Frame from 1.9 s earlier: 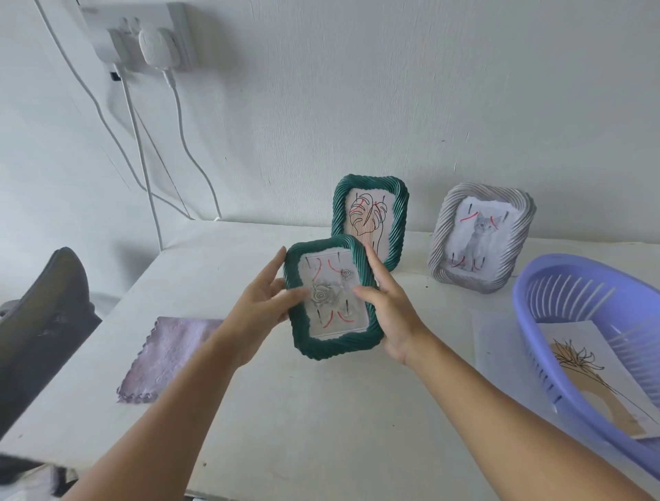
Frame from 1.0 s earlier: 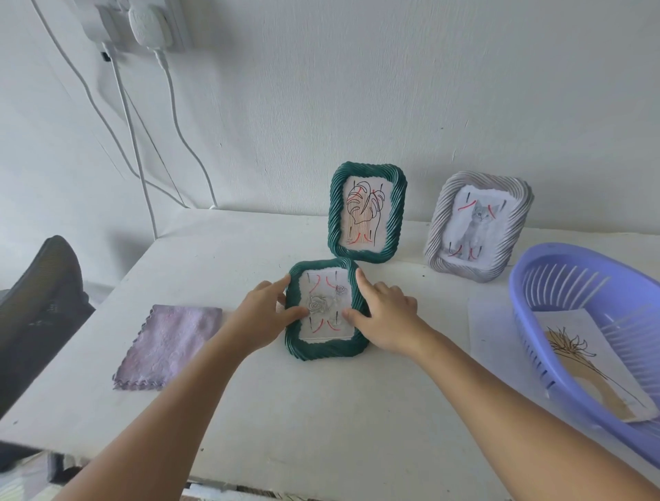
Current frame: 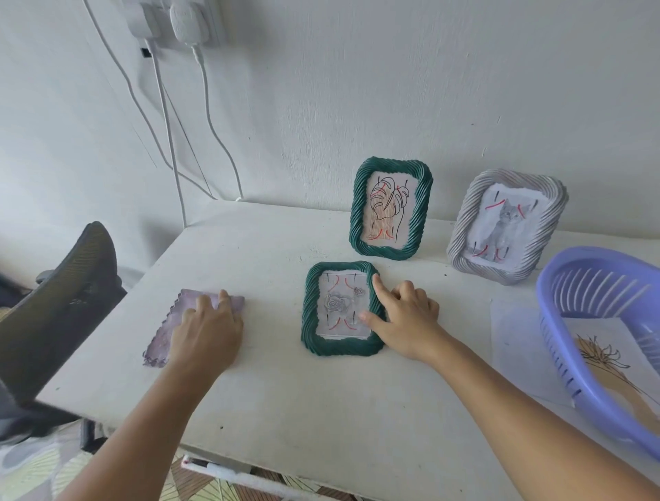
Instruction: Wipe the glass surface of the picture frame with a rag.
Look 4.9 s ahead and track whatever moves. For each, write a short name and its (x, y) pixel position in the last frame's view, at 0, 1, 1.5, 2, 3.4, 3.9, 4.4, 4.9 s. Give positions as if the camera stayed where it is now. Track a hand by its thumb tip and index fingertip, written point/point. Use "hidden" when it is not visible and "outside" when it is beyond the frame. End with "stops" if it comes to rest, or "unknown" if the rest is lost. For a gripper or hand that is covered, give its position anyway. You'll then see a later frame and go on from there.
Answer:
purple rag: (191, 325) (349, 306) (354, 301) (343, 299) (346, 293) (350, 282) (338, 283) (325, 283)
left hand: (235, 308)/(220, 289) (327, 307)/(301, 253) (330, 287)/(315, 248) (327, 317)/(312, 260) (319, 346)/(311, 270) stops
right hand: (363, 307)/(377, 272) (352, 282)/(370, 247) (364, 281)/(384, 243) (341, 278)/(343, 259) (350, 289)/(344, 281) (354, 281)/(352, 277) (340, 279)/(337, 276) (325, 282)/(321, 279)

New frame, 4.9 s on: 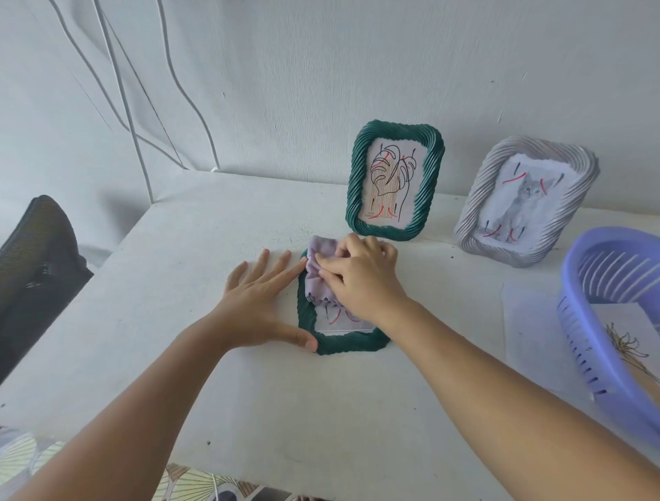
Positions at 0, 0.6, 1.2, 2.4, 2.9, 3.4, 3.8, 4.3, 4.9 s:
purple rag: (323, 272) (342, 283) (354, 269) (370, 315) (366, 308) (344, 325) (348, 318) (353, 324) (385, 325)
right hand: (321, 268)/(315, 265) (340, 271)/(331, 266) (348, 263)/(345, 259) (358, 300)/(344, 293) (346, 290)/(338, 281) (324, 305)/(315, 300) (329, 300)/(321, 291) (336, 308)/(328, 301) (370, 306)/(357, 297)

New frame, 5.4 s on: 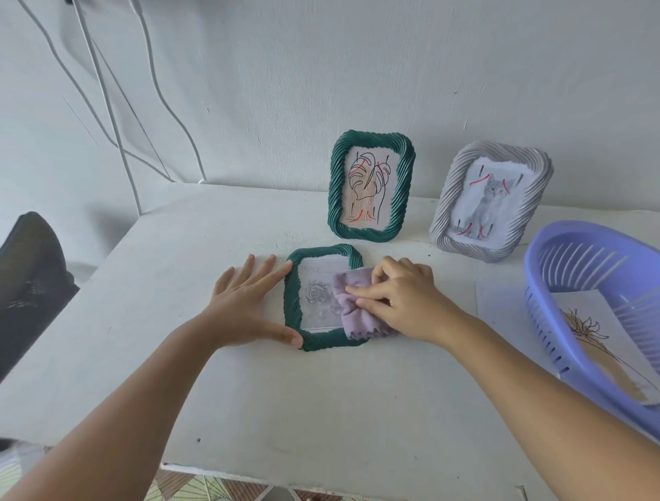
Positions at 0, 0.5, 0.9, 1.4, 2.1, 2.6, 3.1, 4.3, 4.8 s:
green picture frame with rose drawing: (327, 297) (327, 297) (327, 297) (327, 297) (329, 296) (330, 286) (317, 247) (250, 183) (255, 187)
purple rag: (358, 304) (355, 296) (354, 296) (270, 295) (236, 303) stops
left hand: (302, 342)/(291, 259) (315, 285)/(293, 236) (347, 289)/(327, 241) (232, 285)/(237, 241) (304, 280)/(286, 270) (299, 280)/(285, 258) (292, 260)/(261, 201) (232, 202)/(198, 150) (240, 210)/(198, 153)
right hand: (355, 297)/(344, 286) (360, 290)/(351, 268) (359, 292)/(350, 271) (358, 280)/(360, 250) (348, 284)/(367, 253) (356, 273)/(364, 233) (336, 253)/(360, 198) (271, 201)/(283, 140) (275, 209)/(289, 148)

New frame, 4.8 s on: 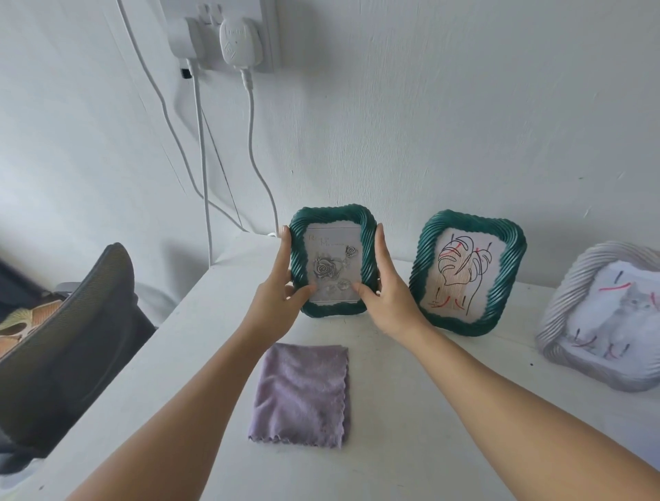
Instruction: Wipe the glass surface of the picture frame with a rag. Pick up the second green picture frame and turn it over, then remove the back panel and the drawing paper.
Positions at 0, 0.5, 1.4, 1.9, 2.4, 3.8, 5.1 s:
green picture frame: (468, 273) (468, 273) (467, 275) (469, 305) (472, 325) (443, 404) (440, 412)
leaf drawing paper with white back: (465, 274) (465, 274) (464, 275) (466, 305) (467, 322) hidden hidden
left hand: (313, 282)/(283, 224) (315, 284)/(277, 230) (437, 276)/(439, 214) (436, 313)/(433, 240) (433, 335)/(422, 256) (400, 349)/(401, 320) (396, 342)/(399, 335)
right hand: (351, 285)/(377, 225) (360, 289)/(394, 232) (492, 297)/(545, 238) (498, 331)/(554, 264) (504, 349)/(561, 277) (475, 387)/(494, 339) (479, 356)/(482, 360)

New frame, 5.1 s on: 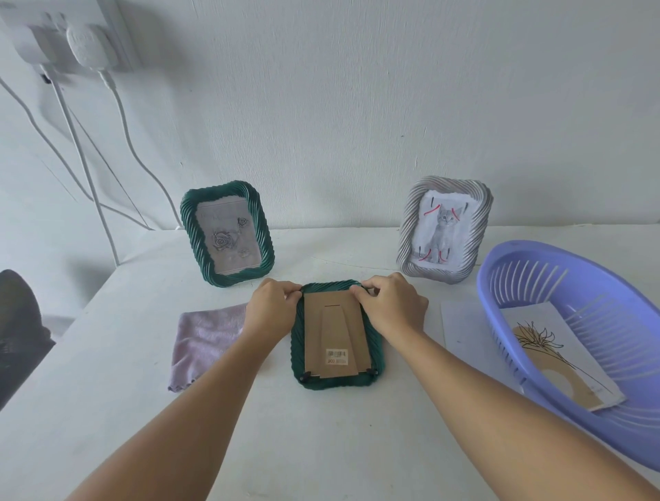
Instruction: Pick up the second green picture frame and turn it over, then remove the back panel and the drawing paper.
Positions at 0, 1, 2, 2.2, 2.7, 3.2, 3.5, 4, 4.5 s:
green picture frame: (336, 335) (337, 335) (335, 321) (335, 322) (334, 322) (335, 323) (335, 322) (350, 323) (347, 323)
brown cardboard back panel: (336, 334) (336, 334) (336, 334) (336, 334) (336, 334) (336, 334) (336, 334) (336, 334) (350, 325)
left hand: (294, 290)/(298, 285) (296, 323)/(288, 290) (308, 378)/(309, 360) (310, 377)/(312, 363) (311, 376)/(312, 367) (303, 344)/(304, 316) (295, 309)/(291, 300) (309, 309)/(309, 304) (312, 310)/(314, 285)
right hand: (355, 282)/(361, 287) (368, 312)/(366, 279) (359, 371)/(362, 349) (358, 371)/(361, 350) (359, 371)/(361, 353) (372, 323)/(365, 305) (368, 307)/(370, 284) (387, 310)/(386, 287) (329, 315)/(353, 286)

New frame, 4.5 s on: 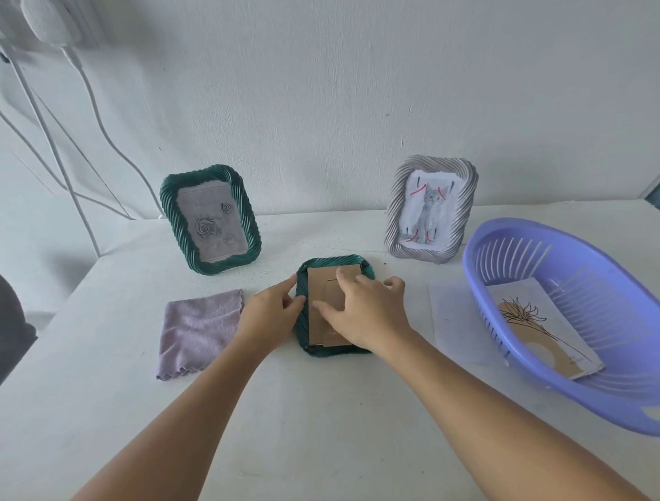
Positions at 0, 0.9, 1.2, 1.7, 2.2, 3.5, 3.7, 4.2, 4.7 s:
brown cardboard back panel: (334, 304) (334, 295) (335, 289) (298, 288) (250, 303) (253, 317) stops
leaf drawing paper with white back: hidden hidden hidden hidden hidden (338, 304) (339, 305) (342, 301) (339, 275)
left hand: (301, 294)/(302, 269) (299, 275)/(286, 250) (314, 278)/(312, 247) (269, 283)/(267, 255) (227, 294)/(225, 269) (299, 286)/(299, 265) (300, 288)/(300, 265) (301, 289)/(299, 266) (322, 261)/(299, 237)
right hand: (317, 298)/(341, 269) (326, 288)/(343, 262) (326, 281)/(344, 254) (324, 272)/(329, 243) (273, 293)/(279, 264) (352, 291)/(359, 276) (348, 294)/(361, 283) (354, 290)/(354, 260) (355, 265)/(359, 236)

